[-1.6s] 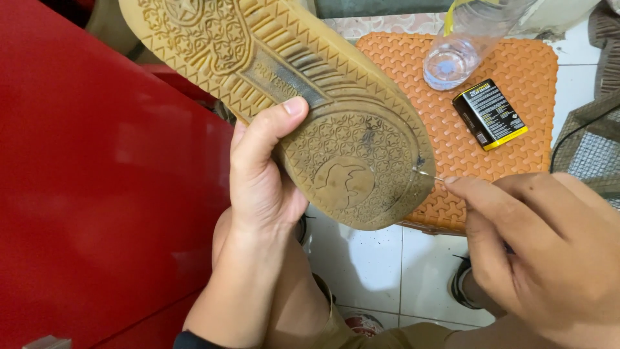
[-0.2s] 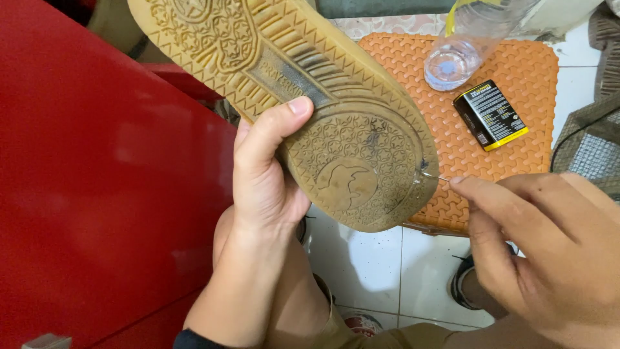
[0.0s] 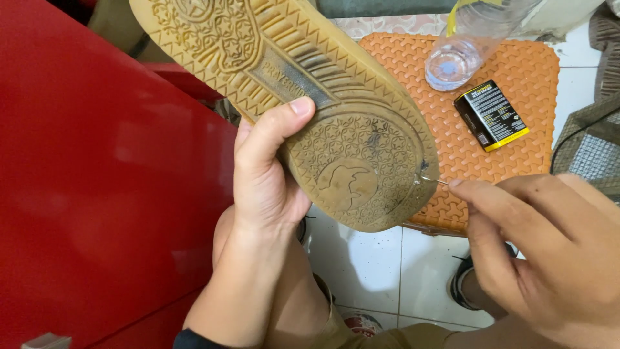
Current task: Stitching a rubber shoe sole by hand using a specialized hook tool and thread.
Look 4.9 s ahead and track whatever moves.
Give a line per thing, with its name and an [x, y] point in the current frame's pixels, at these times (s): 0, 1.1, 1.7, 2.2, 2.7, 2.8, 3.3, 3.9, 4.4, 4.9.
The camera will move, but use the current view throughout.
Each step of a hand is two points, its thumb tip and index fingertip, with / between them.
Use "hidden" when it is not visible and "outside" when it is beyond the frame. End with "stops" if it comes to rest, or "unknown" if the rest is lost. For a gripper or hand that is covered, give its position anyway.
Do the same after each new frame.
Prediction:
metal hook tool: [446, 182] [453, 184] [453, 188] [453, 184] [451, 189] [454, 186] [453, 188] [452, 189] [469, 175] [471, 176]
right hand: [485, 192]/[456, 184] [491, 195]/[465, 187] [491, 197]/[463, 191] [494, 193]/[465, 187] [487, 199]/[464, 190] [489, 197]/[465, 189] [491, 200]/[466, 191] [489, 199]/[463, 190] [508, 184]/[479, 181] [508, 185]/[484, 177]

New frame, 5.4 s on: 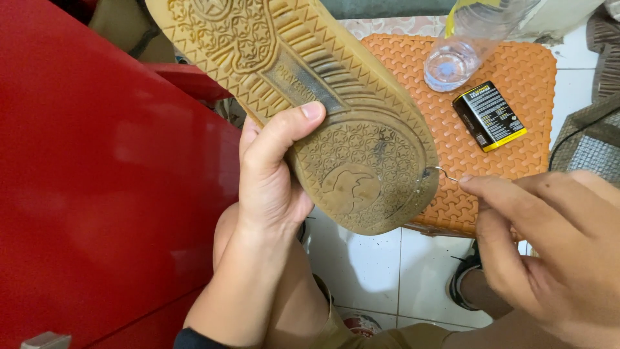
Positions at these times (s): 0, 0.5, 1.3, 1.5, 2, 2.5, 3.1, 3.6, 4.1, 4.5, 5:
tan rubber-soled shoe: [299, 84] [313, 93] [297, 84] [299, 84] [316, 91] [289, 81] [291, 81] [288, 80] [282, 81] stops
metal hook tool: [456, 180] [463, 197] [456, 182] [451, 182] [453, 199] [454, 191] [456, 179] [448, 174] [442, 174] [447, 180] [453, 188]
left hand: [313, 109]/[306, 64] [325, 118]/[321, 71] [312, 109]/[313, 65] [313, 109]/[313, 66] [326, 118]/[322, 74] [301, 107]/[304, 60] [304, 106]/[304, 61] [299, 105]/[298, 60] [295, 103]/[290, 60] [295, 103]/[293, 61] [291, 102]/[303, 64]
right hand: [494, 190]/[466, 184] [498, 198]/[474, 198] [496, 190]/[467, 185] [489, 190]/[463, 188] [492, 200]/[464, 201] [486, 200]/[459, 195] [494, 183]/[468, 179] [482, 181]/[461, 178] [465, 183]/[448, 177] [464, 192]/[452, 175] [478, 203]/[460, 185]

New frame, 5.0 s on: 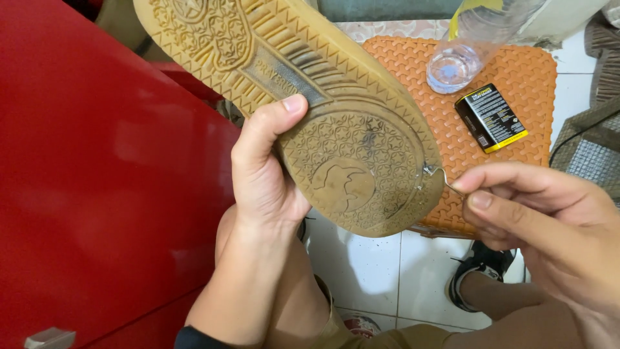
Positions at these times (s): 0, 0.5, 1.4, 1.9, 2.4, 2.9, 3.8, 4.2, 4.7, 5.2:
metal hook tool: [454, 190] [460, 174] [449, 179] [457, 174] [447, 170] [450, 180] [462, 172] [459, 171] [448, 176] [466, 186]
left hand: [297, 103]/[309, 66] [294, 101]/[306, 64] [294, 101]/[308, 66] [294, 101]/[307, 64] [295, 107]/[285, 60] [293, 108]/[287, 61] [292, 103]/[308, 72] [292, 103]/[304, 69] [291, 105]/[300, 67] [289, 104]/[309, 76]
right hand: [480, 204]/[461, 187] [483, 180]/[468, 173] [473, 190]/[458, 182] [481, 181]/[467, 175] [471, 179]/[454, 173] [466, 194]/[456, 174] [485, 181]/[472, 175] [483, 180]/[469, 175] [472, 186]/[457, 176] [488, 203]/[479, 185]

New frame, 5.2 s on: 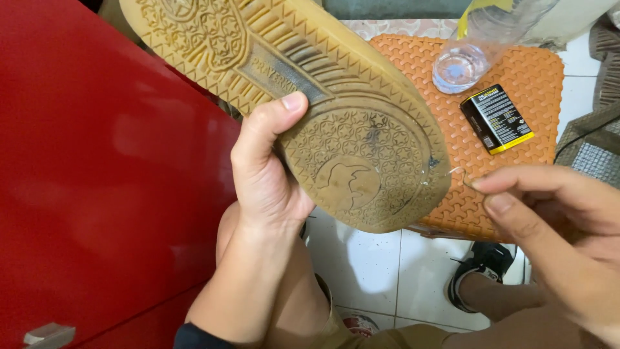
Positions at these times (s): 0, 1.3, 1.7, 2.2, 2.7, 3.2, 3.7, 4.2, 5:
tan rubber-soled shoe: [281, 78] [274, 79] [281, 78] [285, 80] [296, 87] [321, 94] [300, 83] [308, 83] [279, 68]
metal hook tool: [471, 186] [457, 182] [467, 171] [463, 174] [457, 173] [460, 190] [465, 173] [460, 171] [451, 199]
left hand: [296, 100]/[316, 72] [291, 101]/[306, 65] [294, 102]/[310, 67] [299, 103]/[313, 69] [313, 109]/[301, 62] [333, 118]/[318, 72] [314, 109]/[302, 57] [322, 110]/[310, 59] [301, 97]/[279, 46]
right hand: [493, 203]/[484, 185] [477, 197]/[467, 176] [488, 184]/[478, 175] [487, 185]/[473, 176] [494, 186]/[466, 178] [497, 196]/[467, 189] [496, 181]/[475, 176] [499, 186]/[471, 173] [482, 203]/[459, 200]

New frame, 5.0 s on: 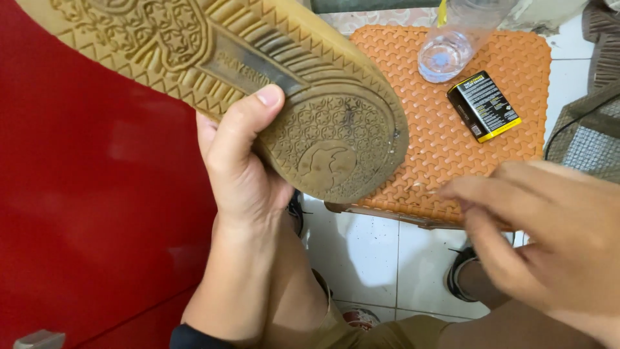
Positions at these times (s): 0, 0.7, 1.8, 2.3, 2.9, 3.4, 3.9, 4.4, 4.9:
tan rubber-soled shoe: [246, 68] [328, 83] [383, 112] [384, 74] [384, 74] [384, 74] [384, 74] [384, 74] [377, 101]
metal hook tool: [436, 192] [474, 160] [502, 152] [457, 153] [481, 140] [499, 135] [452, 151] [507, 137] [509, 120]
left hand: [273, 96]/[249, 46] [340, 95]/[332, 72] [384, 105]/[338, 58] [439, 143]/[440, 129] [414, 126]/[412, 122] [309, 57]/[303, 62] [421, 134]/[422, 132] [335, 78]/[343, 107] [397, 118]/[313, 68]
right hand: [467, 195]/[444, 192] [497, 165]/[479, 156] [511, 154]/[491, 144] [478, 154]/[461, 155] [491, 151]/[483, 141] [513, 145]/[506, 130] [471, 156]/[459, 152] [519, 150]/[520, 132] [523, 133]/[516, 118]

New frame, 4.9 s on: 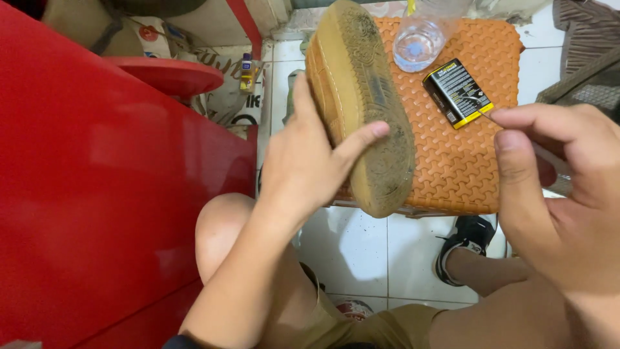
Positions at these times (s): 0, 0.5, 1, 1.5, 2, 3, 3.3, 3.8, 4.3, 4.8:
tan rubber-soled shoe: [361, 104] [368, 100] [368, 99] [366, 101] [362, 103] [379, 104] [376, 100] [378, 101] [382, 100] [376, 102]
metal hook tool: [493, 120] [455, 166] [435, 185] [419, 197] [413, 200] [411, 203] [413, 202] [416, 202] [427, 191] [416, 195]
left hand: [382, 121]/[295, 70] [376, 154]/[311, 82] [369, 157]/[307, 88] [368, 154]/[305, 87] [364, 156]/[300, 89] [382, 158]/[352, 99] [380, 168]/[401, 171] [410, 193]/[406, 174] [395, 182]/[377, 189] [392, 192]/[399, 167]
right hand: [508, 134]/[501, 118] [483, 181]/[463, 166] [461, 199]/[440, 181] [443, 211]/[422, 194] [436, 210]/[414, 196] [432, 213]/[412, 202] [431, 212]/[412, 201] [432, 210]/[414, 201] [447, 203]/[431, 190] [438, 205]/[421, 193]

